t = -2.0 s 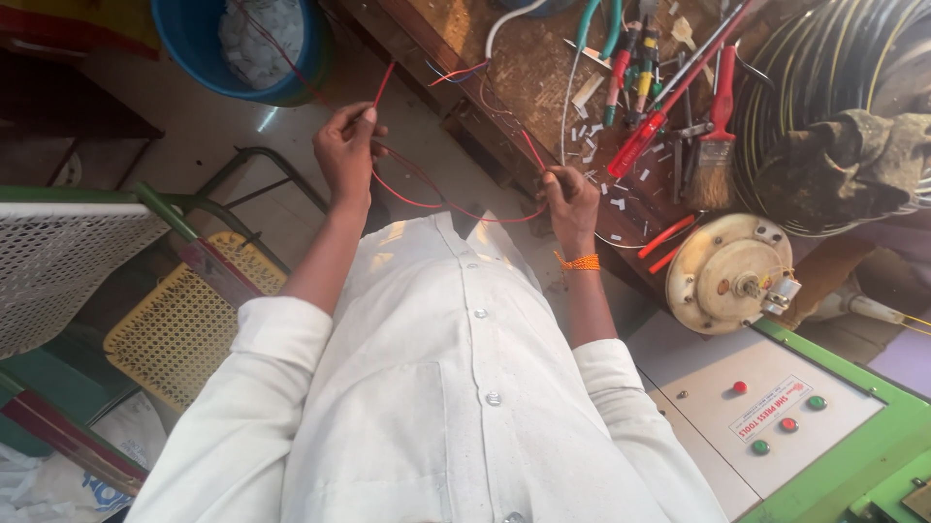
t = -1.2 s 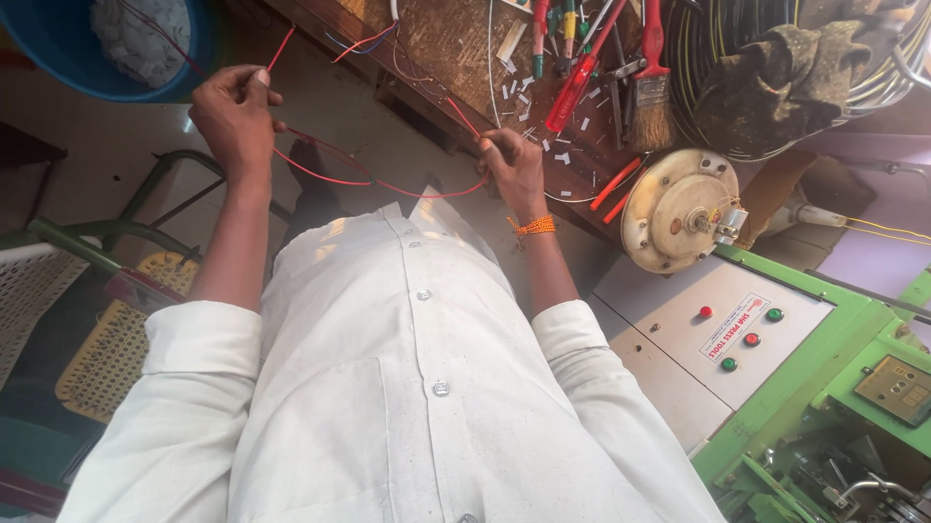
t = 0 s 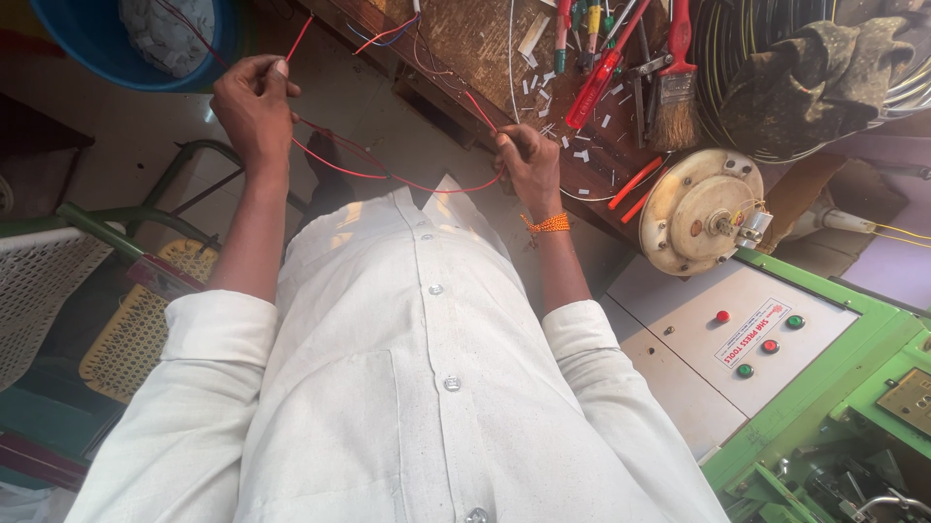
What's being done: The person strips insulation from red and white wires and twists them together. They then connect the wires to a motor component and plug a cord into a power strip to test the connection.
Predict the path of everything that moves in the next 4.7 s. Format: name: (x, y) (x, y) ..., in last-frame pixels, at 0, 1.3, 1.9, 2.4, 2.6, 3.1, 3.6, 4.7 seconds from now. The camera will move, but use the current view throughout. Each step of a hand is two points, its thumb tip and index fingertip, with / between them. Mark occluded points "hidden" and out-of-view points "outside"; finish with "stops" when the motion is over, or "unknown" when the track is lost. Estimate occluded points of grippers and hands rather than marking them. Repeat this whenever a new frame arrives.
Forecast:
left hand: (281, 63)/(288, 63) (291, 56)/(293, 56) (289, 52)/(290, 49) (288, 50)/(288, 47) (286, 49)/(286, 45) (286, 44)/(286, 41) (282, 44)/(282, 38) (277, 39)/(279, 36)

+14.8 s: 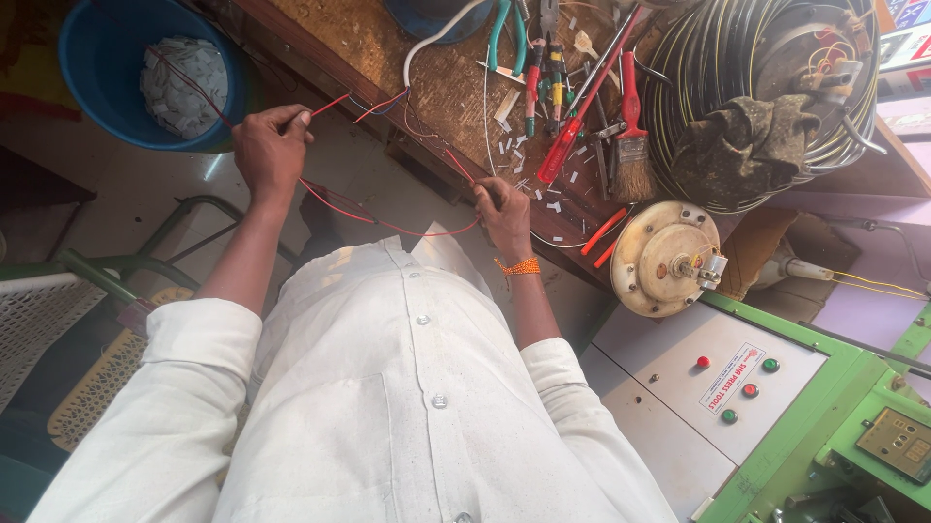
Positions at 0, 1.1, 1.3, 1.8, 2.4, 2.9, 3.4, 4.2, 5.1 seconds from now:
red test lead wires: (386, 224) (384, 222) (383, 221) (385, 204) (374, 166) (212, 107) (339, 150) outside outside
left hand: (306, 112)/(306, 111) (301, 116)/(301, 115) (299, 116)/(300, 115) (271, 136)/(273, 125) (306, 213)/(300, 192) (37, 37)/outside outside outside outside
right hand: (478, 187)/(474, 186) (477, 185)/(474, 185) (477, 184)/(474, 183) (499, 180)/(492, 176) (436, 224)/(441, 209) (139, 86)/(180, 85) (459, 236)/(455, 226) (204, 104)/(218, 103) (373, 25)/(370, 26)

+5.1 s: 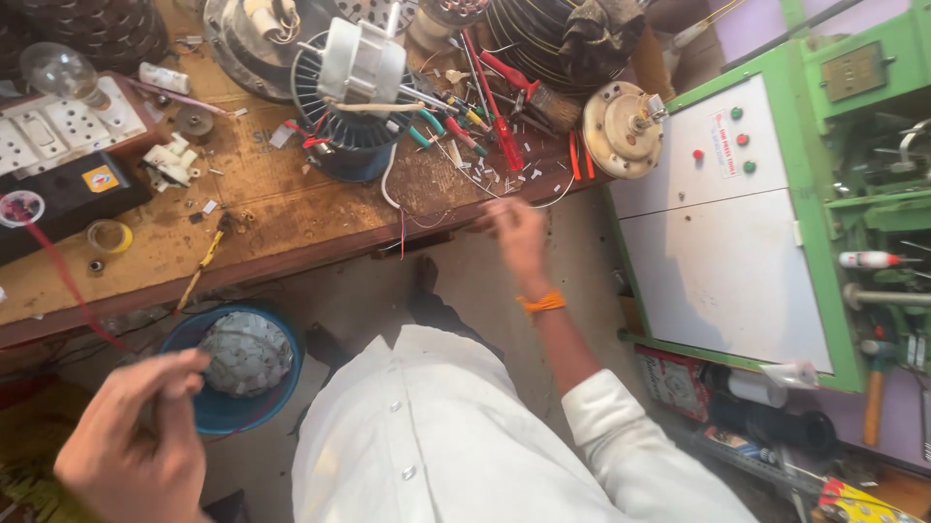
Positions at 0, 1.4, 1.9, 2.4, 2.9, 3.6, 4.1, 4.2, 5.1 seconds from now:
silver motor with white cord: (362, 67) (362, 67) (362, 67) (362, 67) (462, 50) (516, 7) (506, 13) (503, 20) (508, 29)
left hand: (176, 370)/(188, 357) (345, 162)/(353, 142) (340, 173)/(350, 153) (340, 175)/(346, 158) (314, 202)/(317, 186) (460, 196)/(460, 171) (454, 77)/outside (456, 79)/(450, 15) (423, 97)/(411, 74)
right hand: (489, 208)/(481, 209) (513, 125)/(491, 164) (502, 119)/(497, 134) (528, 24)/(488, 38) (464, 73)/(392, 9) outside (530, 12)/outside (522, 19)/outside (503, 66)/outside

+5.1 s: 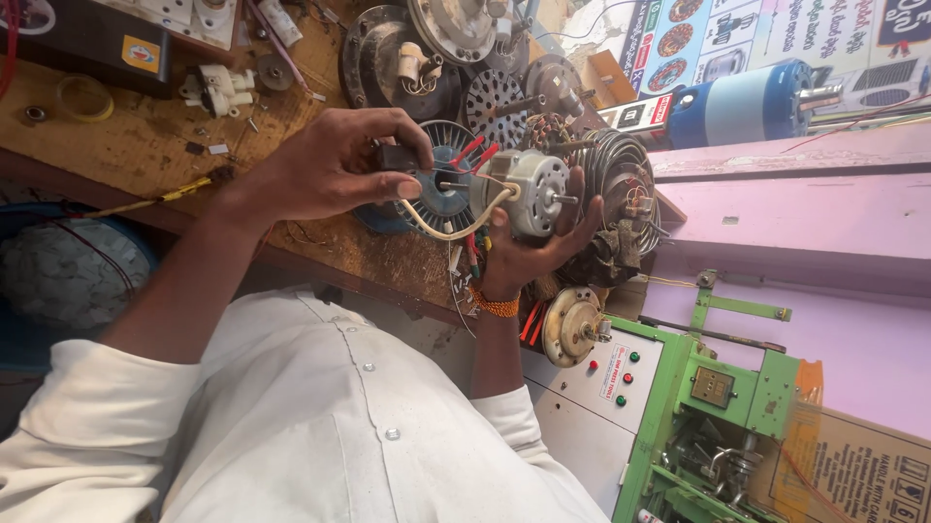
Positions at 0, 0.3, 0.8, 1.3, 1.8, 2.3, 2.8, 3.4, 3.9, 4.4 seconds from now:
silver motor with white cord: (521, 192) (482, 191) (488, 183) stops
small black capacitor: (397, 157) (381, 160) (346, 177) (392, 216) (402, 223) (396, 238) (387, 217) (397, 216) (372, 221) (389, 237)
left hand: (415, 196)/(419, 165) (407, 162)/(403, 153) (361, 190)/(356, 151) (382, 227)/(355, 147) (419, 210)/(426, 193) outside/(244, 6) (329, 160)/(323, 169) (379, 191)/(384, 189) (360, 139)/(358, 144) (321, 169)/(313, 116)
right hand: (498, 204)/(596, 196) (440, 198)/(519, 176) (475, 215)/(473, 194) (421, 209)/(414, 199) (412, 203)/(399, 201) (382, 222)/(380, 225) (392, 217)/(376, 211) (393, 212)/(408, 184) (385, 212)/(383, 222) (402, 233)/(409, 215)

